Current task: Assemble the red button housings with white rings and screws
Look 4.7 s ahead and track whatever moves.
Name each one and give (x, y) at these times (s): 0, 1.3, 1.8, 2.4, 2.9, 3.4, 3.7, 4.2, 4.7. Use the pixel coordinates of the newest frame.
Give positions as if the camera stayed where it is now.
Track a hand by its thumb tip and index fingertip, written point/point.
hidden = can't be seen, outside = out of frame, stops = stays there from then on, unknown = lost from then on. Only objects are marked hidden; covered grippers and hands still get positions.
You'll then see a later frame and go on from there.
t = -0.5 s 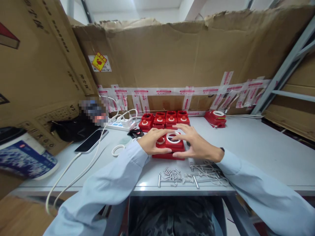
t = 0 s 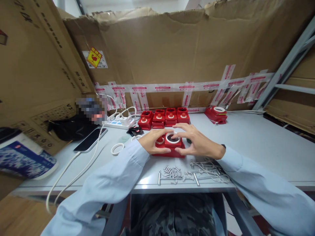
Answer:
green and yellow screwdriver: hidden hidden hidden (192, 138) (196, 139) (201, 135) (192, 144) (196, 140) (212, 117)
small silver screw: hidden hidden hidden hidden hidden hidden hidden (181, 166) (185, 136)
right hand: (177, 150)/(172, 140) (178, 150)/(170, 141) (178, 153)/(171, 141) (184, 144)/(180, 127) (198, 143)/(199, 141) (189, 136)/(193, 136) (181, 148)/(186, 147) (184, 143)/(189, 142) (197, 115)/(203, 119)

